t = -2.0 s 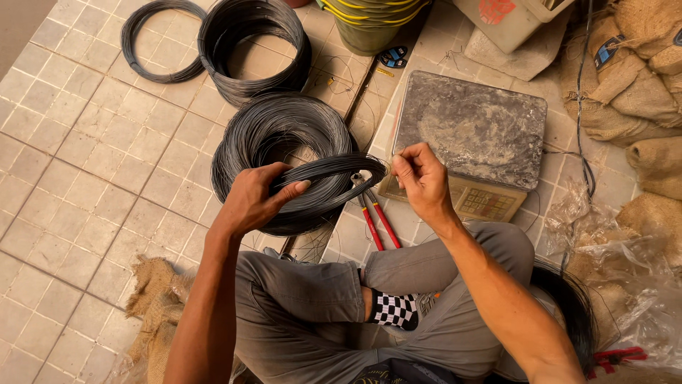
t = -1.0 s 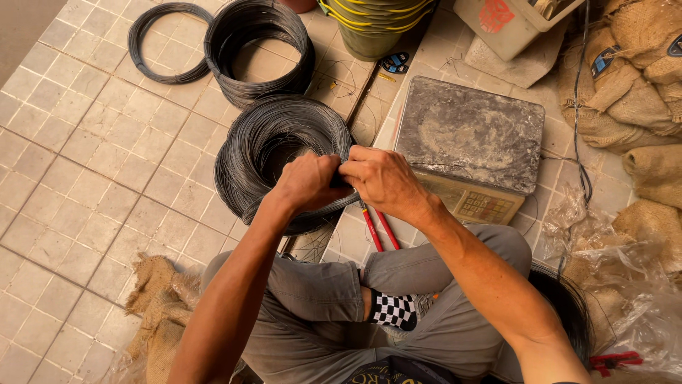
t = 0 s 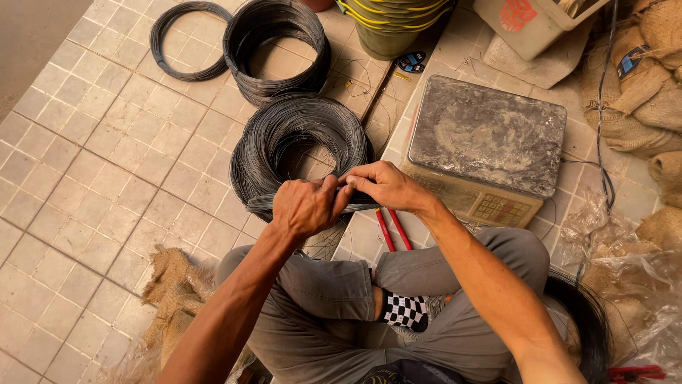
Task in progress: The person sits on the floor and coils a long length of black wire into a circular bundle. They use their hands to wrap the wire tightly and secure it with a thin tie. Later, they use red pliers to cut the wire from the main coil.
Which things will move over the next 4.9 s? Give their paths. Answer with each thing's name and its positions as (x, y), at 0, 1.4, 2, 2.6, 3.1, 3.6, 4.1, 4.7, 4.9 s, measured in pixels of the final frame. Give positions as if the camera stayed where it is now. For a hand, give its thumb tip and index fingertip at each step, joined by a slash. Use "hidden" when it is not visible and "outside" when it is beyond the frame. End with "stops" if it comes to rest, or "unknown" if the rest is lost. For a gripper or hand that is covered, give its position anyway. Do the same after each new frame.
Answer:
thin tie wire: (343, 185) (354, 182) (353, 178) (352, 173) hidden hidden hidden hidden hidden
left hand: (347, 188)/(328, 192) (345, 188)/(346, 171) (340, 190)/(340, 170) (344, 189)/(348, 165) (350, 196)/(355, 172) (346, 192)/(347, 167) (339, 194)/(345, 164) (344, 196)/(349, 165) (342, 191)/(348, 160)
right hand: (347, 179)/(340, 189) (348, 176)/(352, 177) (335, 217)/(346, 194) (348, 175)/(352, 183) (342, 186)/(350, 190) (345, 229)/(335, 200) (342, 211)/(337, 191) (338, 217)/(340, 190) (344, 206)/(344, 194)

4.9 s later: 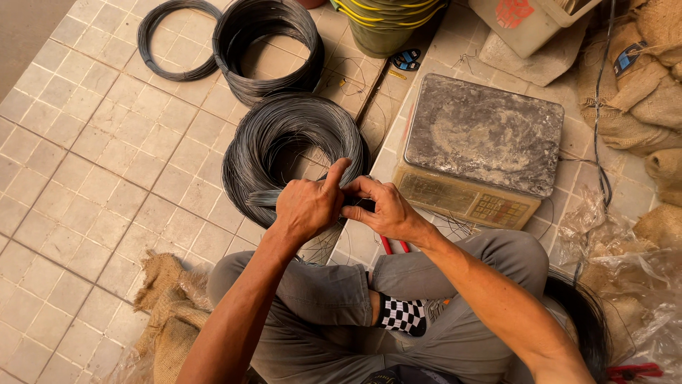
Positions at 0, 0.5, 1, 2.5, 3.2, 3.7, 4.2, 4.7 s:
small black wire coil: (311, 198) (308, 200) (306, 206) (325, 199) (314, 201) (322, 201) (336, 211) (342, 211)
left hand: (337, 195)/(343, 163) (334, 194)/(336, 162) (328, 200)/(335, 167) (330, 184)/(318, 211) (333, 202)/(319, 193) (328, 220)/(314, 172) (314, 244)/(316, 240) (319, 219)/(315, 222)
right hand: (339, 211)/(339, 198) (337, 194)/(356, 173) (335, 209)/(337, 221) (361, 171)/(353, 153) (339, 209)/(358, 213) (359, 212)/(379, 219) (386, 217)/(406, 220) (383, 209)/(397, 216)

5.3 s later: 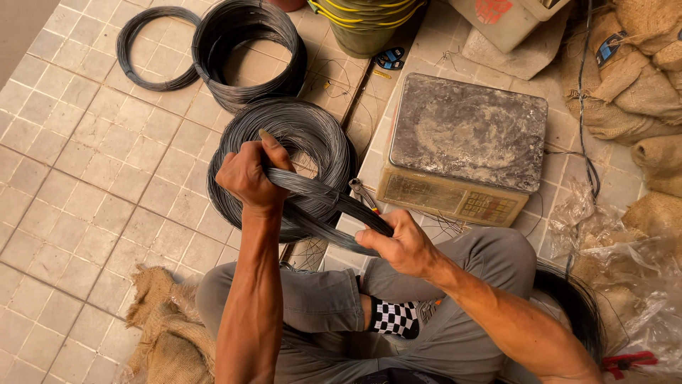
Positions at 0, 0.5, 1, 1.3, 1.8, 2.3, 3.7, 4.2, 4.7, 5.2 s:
small black wire coil: (322, 205) (357, 259) (377, 240) (368, 210) (344, 194) (347, 184) (350, 186) (344, 189) (357, 176) (328, 198)
left hand: (264, 135)/(272, 158) (235, 267)/(317, 240) (338, 305)/(324, 302) (338, 230)/(328, 232) (282, 109)/(284, 140) (319, 147)/(293, 133) (295, 105)/(293, 136) (319, 109)/(295, 116) (383, 246)/(351, 257) (299, 151)/(289, 184)
right hand: (361, 236)/(379, 251) (427, 241)/(457, 245) (426, 204)/(446, 208) (418, 185)/(435, 196) (380, 212)/(400, 231) (388, 209)/(410, 221) (376, 202)/(399, 217) (374, 217)/(400, 224) (394, 137)/(409, 155) (360, 278)/(346, 235)

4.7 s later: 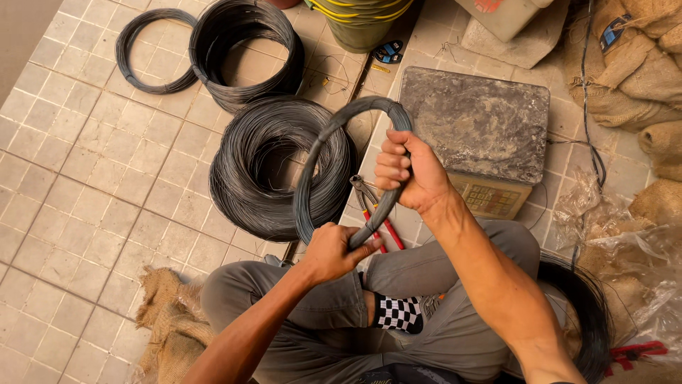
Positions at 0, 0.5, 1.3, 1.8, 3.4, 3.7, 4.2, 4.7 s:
small black wire coil: (353, 174) (324, 197) (326, 173) (326, 172) (319, 168) (315, 169) (317, 169) (312, 179)
thin tie wire: hidden hidden hidden hidden hidden (450, 144) (444, 141) (422, 139)
left hand: (381, 243)/(349, 255) (294, 150)/(285, 184) (344, 170)/(316, 159) (347, 166)/(317, 159) (333, 156)/(331, 142) (333, 157)/(334, 140) (348, 170)/(335, 141) (350, 176)/(336, 167)
right hand: (388, 133)/(403, 152) (358, 276)/(344, 233) (389, 185)/(397, 162) (410, 216)/(413, 221) (614, 63)/(609, 57) (365, 158)/(367, 157) (364, 154)/(362, 157) (359, 167)/(364, 172)

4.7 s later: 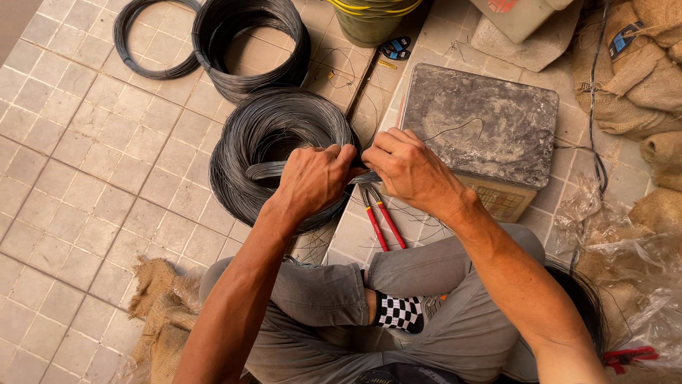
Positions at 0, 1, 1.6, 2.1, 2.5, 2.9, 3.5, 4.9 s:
thin tie wire: (437, 134) (350, 163) (347, 162) (357, 164) (355, 166) (346, 151) (352, 165) (355, 160)
left hand: (360, 169)/(346, 160) (347, 175)/(338, 165) (345, 171)/(335, 145) (351, 160)/(330, 160) (348, 156)/(335, 159) (343, 168)/(345, 141) (347, 155)/(326, 162) (351, 156)/(334, 164)
right hand: (370, 160)/(375, 166) (352, 161)/(342, 158) (339, 182)/(349, 150) (319, 202)/(335, 180) (355, 174)/(363, 183) (332, 140)/(346, 138) (317, 204)/(332, 188) (351, 173)/(349, 166)

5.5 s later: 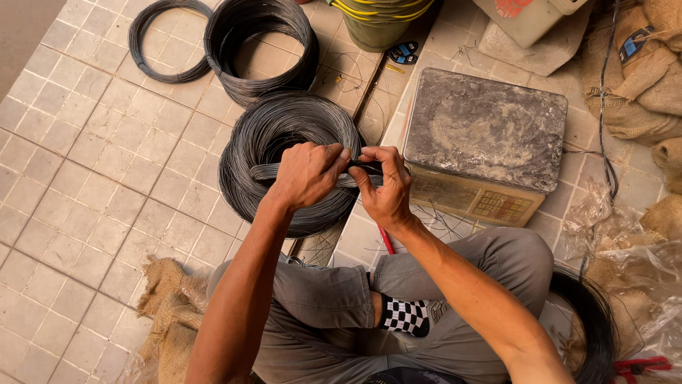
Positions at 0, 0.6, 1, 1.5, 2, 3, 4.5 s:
small black wire coil: (328, 172) (327, 173) (325, 177) (323, 173) (327, 169) (342, 181) (324, 36)
left hand: (348, 151)/(333, 170) (354, 174)/(353, 136) (354, 176)/(349, 143) (345, 146)/(335, 148) (363, 131)/(354, 130) (348, 163)/(312, 142) (273, 71)/(272, 86)
right hand: (352, 166)/(364, 152) (354, 147)/(369, 140) (352, 156)/(355, 185) (346, 191)/(347, 182) (350, 180)/(356, 177) (364, 205)/(358, 215) (385, 42)/(398, 29)

